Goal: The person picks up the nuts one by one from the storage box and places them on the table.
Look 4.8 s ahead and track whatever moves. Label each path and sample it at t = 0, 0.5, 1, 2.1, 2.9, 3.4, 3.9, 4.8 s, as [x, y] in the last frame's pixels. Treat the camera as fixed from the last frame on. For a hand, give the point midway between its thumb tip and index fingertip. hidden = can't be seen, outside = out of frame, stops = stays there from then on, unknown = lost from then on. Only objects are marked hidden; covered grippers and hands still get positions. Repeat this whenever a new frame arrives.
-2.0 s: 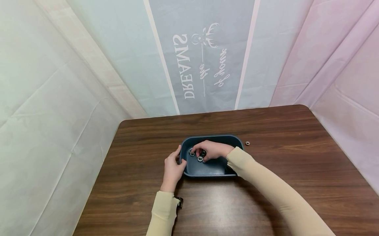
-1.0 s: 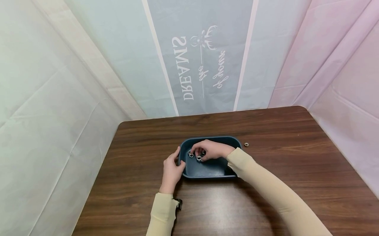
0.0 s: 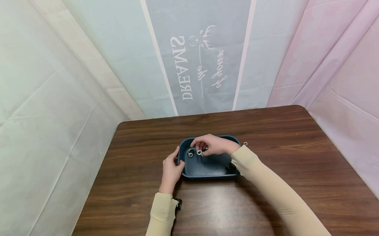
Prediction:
large silver hex nut: [200, 152] [202, 150] [206, 148] [218, 142] [229, 140] [235, 139] [240, 138] [251, 139]
right hand: [199, 152] [202, 150] [205, 147] [219, 141] [230, 139] [236, 138] [242, 137] [254, 137]

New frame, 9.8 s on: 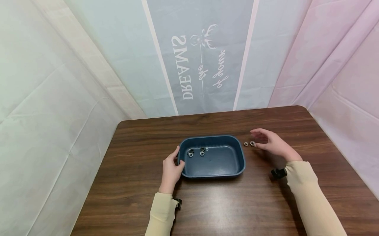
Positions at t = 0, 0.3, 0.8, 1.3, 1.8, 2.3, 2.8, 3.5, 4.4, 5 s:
right hand: [257, 139] [255, 138] [249, 136] [241, 137] [230, 139] [221, 140] [214, 143] [211, 143] [206, 150] [206, 153]

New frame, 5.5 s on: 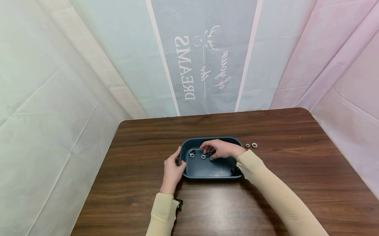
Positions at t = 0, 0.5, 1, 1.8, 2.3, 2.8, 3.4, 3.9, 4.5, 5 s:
black hex nut: hidden [209, 156] [209, 157] [210, 156] [209, 156] [210, 152] [210, 150] [212, 146] [219, 143] [227, 142]
right hand: [208, 155] [208, 156] [209, 156] [209, 156] [209, 154] [209, 151] [209, 148] [211, 144] [218, 141] [227, 140]

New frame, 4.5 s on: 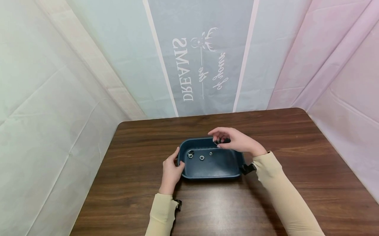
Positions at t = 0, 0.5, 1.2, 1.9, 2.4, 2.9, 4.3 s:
black hex nut: [217, 143] [225, 142] [238, 141] [250, 142] [257, 142] stops
right hand: [216, 141] [225, 141] [240, 139] [252, 140] [260, 140] [260, 142] [261, 143]

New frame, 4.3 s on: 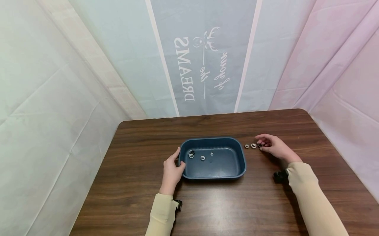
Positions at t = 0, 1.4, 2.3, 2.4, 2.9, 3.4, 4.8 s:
right hand: [263, 144] [263, 143] [260, 139] [258, 139] [248, 139] [236, 139] [207, 144]

